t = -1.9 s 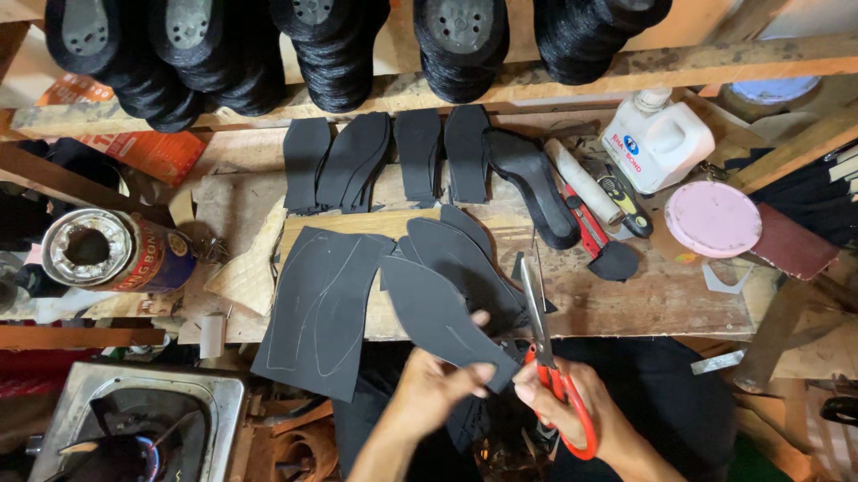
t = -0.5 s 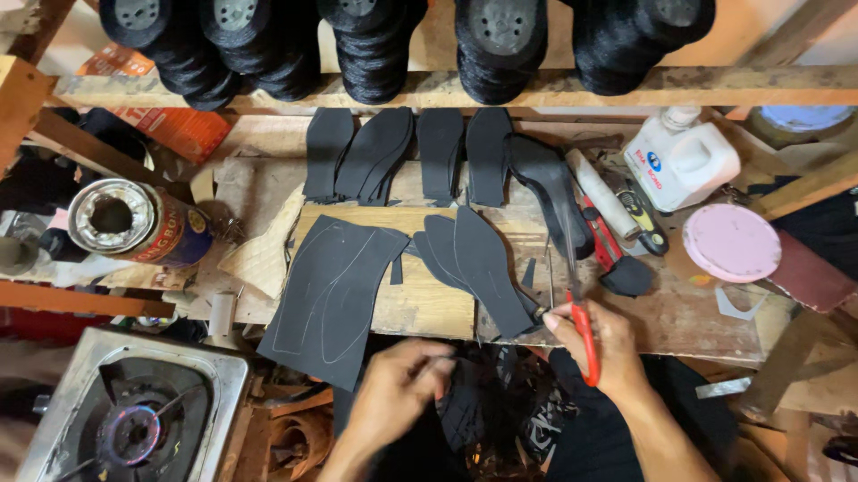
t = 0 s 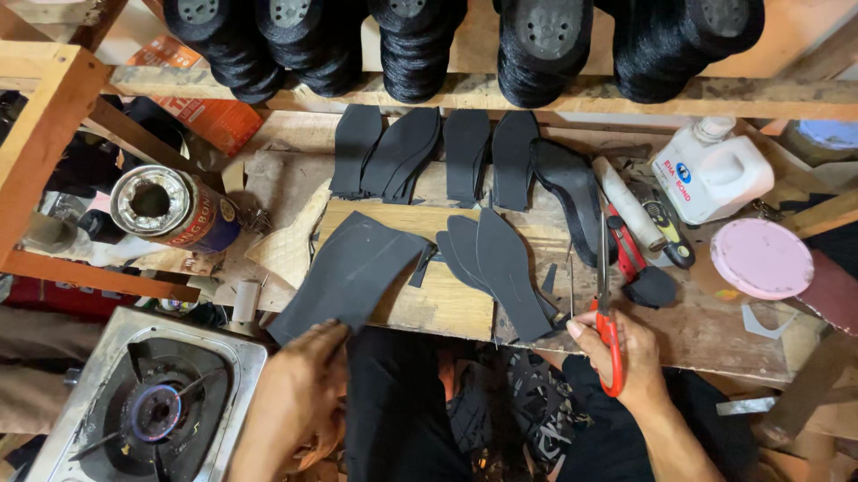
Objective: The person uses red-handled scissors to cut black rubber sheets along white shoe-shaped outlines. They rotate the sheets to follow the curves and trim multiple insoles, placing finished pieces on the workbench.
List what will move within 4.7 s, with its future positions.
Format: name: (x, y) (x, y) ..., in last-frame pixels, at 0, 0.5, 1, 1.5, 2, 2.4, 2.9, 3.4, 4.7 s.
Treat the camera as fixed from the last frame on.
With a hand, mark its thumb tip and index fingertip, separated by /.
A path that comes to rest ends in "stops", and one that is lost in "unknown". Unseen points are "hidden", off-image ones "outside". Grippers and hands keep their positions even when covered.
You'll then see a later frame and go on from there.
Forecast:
red-handled scissors: (605, 316) (585, 309) (608, 304) (577, 362) (530, 385) (532, 378) (536, 384) (536, 391) (528, 383)
black rubber sheet with white outlines: (349, 278) (434, 364) (501, 312) (415, 231) (444, 229) (455, 236) (460, 238) (458, 244) (466, 257)
left hand: (342, 355)/(344, 320) (312, 347)/(326, 328) (470, 366)/(493, 334) (444, 305)/(442, 270) (469, 309)/(467, 275) (479, 312)/(477, 276) (481, 316)/(479, 279) (467, 305)/(458, 264) (469, 314)/(461, 286)
right hand: (574, 328)/(577, 326) (567, 321)/(554, 327) (562, 340)/(559, 322) (544, 387)/(558, 394) (518, 412)/(523, 395) (519, 407)/(525, 395) (526, 409)/(537, 411) (527, 415)/(544, 427) (514, 404)/(526, 411)

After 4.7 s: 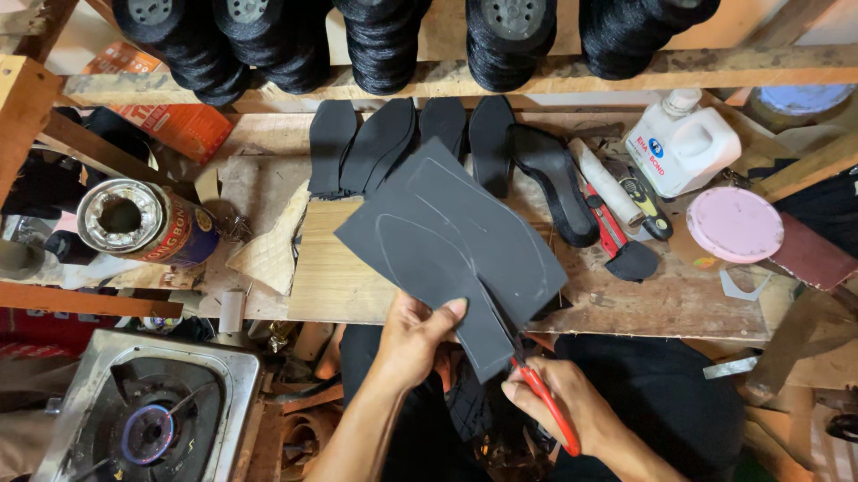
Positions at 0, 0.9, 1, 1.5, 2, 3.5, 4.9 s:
red-handled scissors: (523, 367) (528, 366) (529, 360) (522, 372) (521, 368) (513, 362) (447, 294)
black rubber sheet with white outlines: (452, 248) (462, 262) (467, 266) (482, 273) (484, 285) (474, 295) (408, 244)
left hand: (460, 304)/(449, 277) (451, 299)/(441, 272) (457, 302)/(446, 279) (465, 305)/(451, 271) (460, 301)/(438, 271) (451, 324)/(440, 285) (372, 289)/(369, 262)
right hand: (511, 388)/(523, 394) (520, 398)/(532, 414) (519, 390)/(533, 408) (496, 384)/(509, 395) (509, 383)/(509, 387) (504, 388)/(509, 394) (435, 320)/(455, 333)

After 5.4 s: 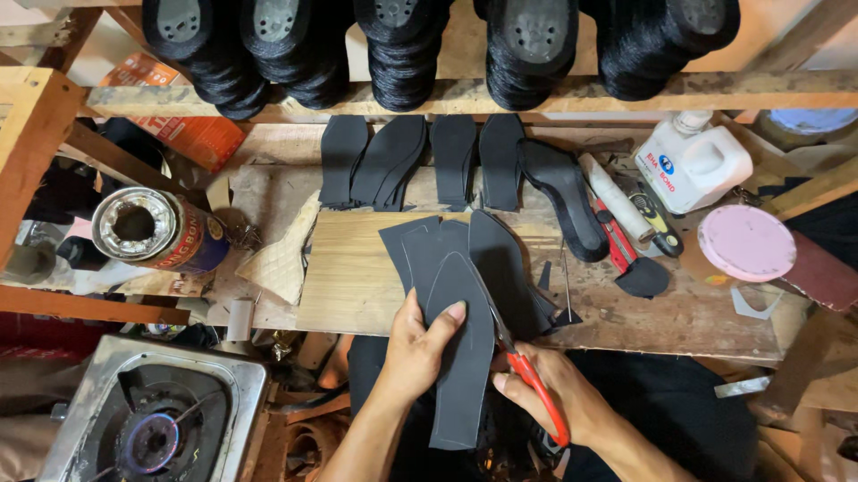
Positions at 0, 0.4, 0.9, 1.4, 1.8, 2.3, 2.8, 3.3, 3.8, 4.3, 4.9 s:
red-handled scissors: (513, 356) (520, 366) (520, 369) (523, 367) (524, 360) (522, 361) (523, 363) (545, 381) (544, 355) (534, 357) (525, 359)
black rubber insole with white outline: (457, 335) (463, 344) (462, 349) (471, 360) (475, 370) (469, 376) (460, 384) (443, 395) (476, 365) (424, 331) (415, 338)
left hand: (459, 307)/(456, 283) (462, 314)/(460, 290) (457, 306)/(455, 279) (471, 319)/(470, 288) (477, 330)/(478, 296) (475, 337)/(476, 299) (471, 345)/(475, 306) (465, 364)/(477, 331) (502, 355)/(514, 338) (471, 325)/(461, 303) (467, 329)/(464, 309)
right hand: (501, 382)/(498, 374) (505, 387)/(521, 396) (504, 392)/(509, 397) (507, 388)/(499, 382) (508, 383)/(494, 366) (513, 389)/(500, 374) (513, 394)/(507, 380) (551, 417)/(556, 415) (529, 376)/(534, 387) (530, 389)/(516, 390) (509, 384)/(503, 379)

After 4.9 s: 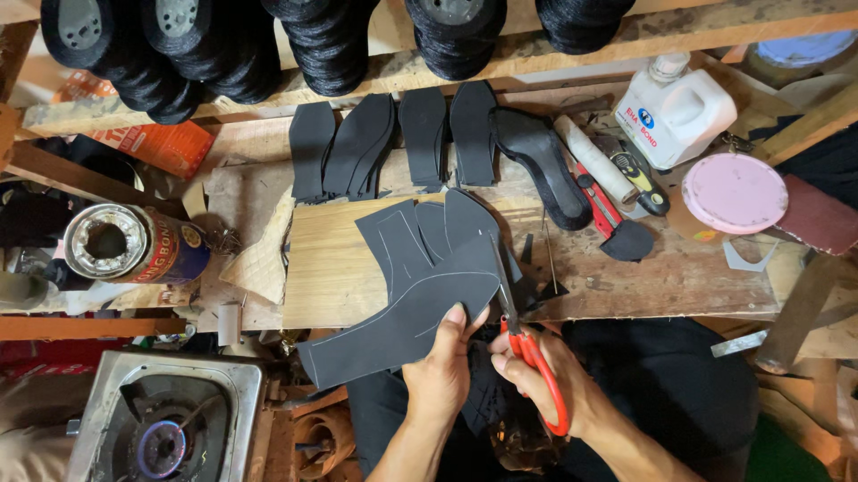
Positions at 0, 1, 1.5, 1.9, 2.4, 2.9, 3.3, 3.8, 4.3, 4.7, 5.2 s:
red-handled scissors: (517, 335) (536, 368) (522, 359) (528, 368) (532, 373) (527, 362) (533, 367) (522, 359) (532, 370) (539, 383) (540, 383)
black rubber insole with white outline: (402, 325) (408, 282) (401, 274) (404, 275) (410, 272) (423, 275) (425, 278) (435, 283) (439, 295) (446, 306) (452, 318)
left hand: (453, 312)/(449, 291) (436, 298)/(432, 282) (460, 307)/(437, 285) (459, 312)/(440, 289) (457, 314)/(438, 291) (471, 320)/(458, 303) (470, 326)/(458, 300) (465, 318)/(448, 287) (470, 333)/(456, 297) (455, 326)/(446, 290) (465, 339)/(455, 295)
right hand: (502, 361)/(497, 357) (531, 401)/(541, 409) (511, 388)/(511, 382) (521, 395)/(532, 405) (522, 397)/(540, 409) (515, 389)/(521, 395) (522, 392)/(537, 402) (508, 385)/(519, 394) (524, 396)/(536, 407) (531, 410)/(543, 414) (530, 409)/(541, 417)

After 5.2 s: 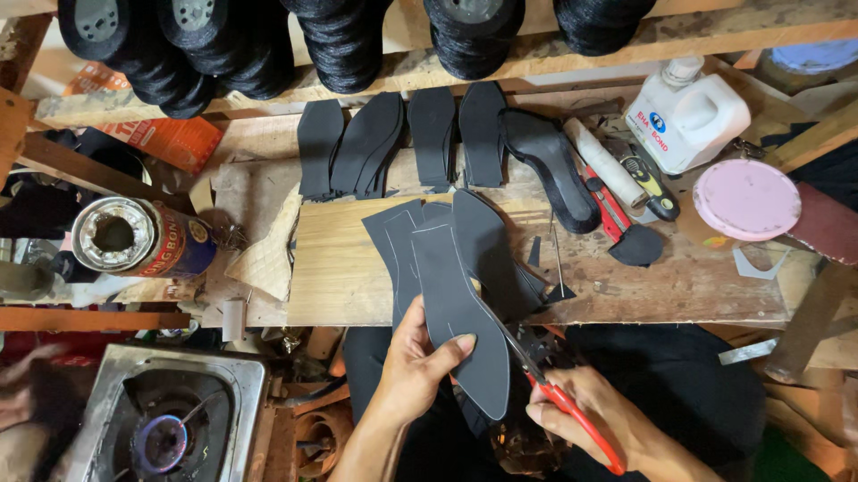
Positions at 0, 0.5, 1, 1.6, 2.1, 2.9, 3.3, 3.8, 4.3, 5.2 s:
red-handled scissors: (544, 387) (539, 383) (544, 390) (551, 393) (571, 431) (547, 382) (535, 357) (530, 378) (537, 392) (547, 400)
black rubber insole with white outline: (457, 319) (469, 333) (472, 337) (485, 353) (494, 356) (502, 370) (507, 381) (497, 388) (431, 393) (433, 398)
left hand: (470, 340)/(461, 296) (469, 331)/(458, 283) (473, 339)/(464, 293) (479, 331)/(464, 280) (483, 329)/(467, 279) (468, 319)/(458, 277) (476, 327)/(467, 280) (475, 336)/(473, 298) (462, 354)/(472, 340) (467, 360)/(479, 353)
right hand: (534, 412)/(545, 420) (531, 412)/(538, 413) (540, 416)/(547, 418) (529, 414)/(532, 414) (527, 409)/(524, 413) (508, 396)/(509, 405) (504, 387)/(499, 391) (515, 383)/(503, 402) (533, 426)/(542, 422) (538, 425)/(553, 425)

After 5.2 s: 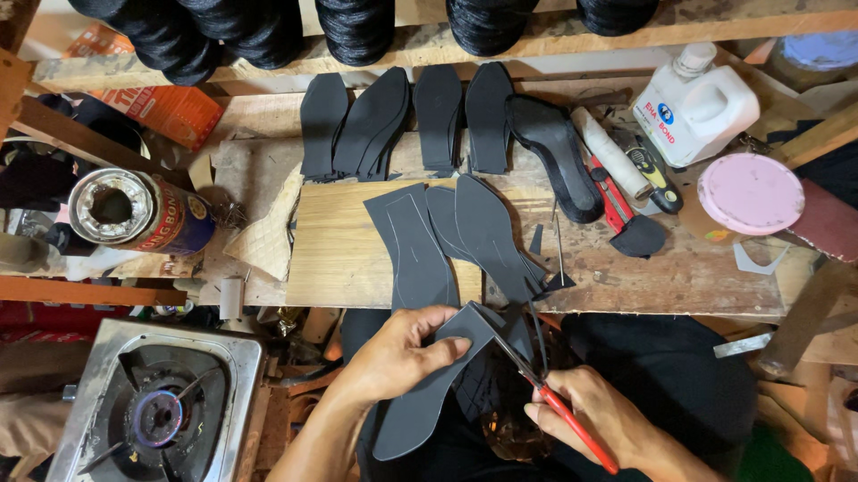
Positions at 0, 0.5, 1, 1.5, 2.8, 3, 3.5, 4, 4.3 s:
red-handled scissors: (542, 387) (543, 393) (590, 433) (607, 373) (604, 267) (604, 266) (554, 354) (564, 304) (560, 362)
black rubber sheet with white outlines: (414, 250) (414, 250) (414, 250) (414, 250) (373, 261) (383, 262) (488, 388) (451, 262) (405, 238)
black rubber insole with white outline: (429, 382) (427, 382) (383, 281) (468, 233) (486, 237) stops
left hand: (465, 345)/(477, 338) (464, 350)/(473, 348) (351, 277)/(337, 266) (472, 293)/(447, 252) (363, 334)/(366, 329) (334, 336)/(340, 318) (418, 296)/(444, 302) (481, 324)/(478, 274) (449, 302)/(438, 252)
right hand: (531, 411)/(546, 411) (529, 415)/(566, 423) (610, 452)/(618, 460) (619, 420)/(617, 430) (578, 280)/(579, 288) (578, 279)/(578, 285) (560, 393)/(566, 379) (542, 328)/(559, 343) (549, 401)/(548, 381)

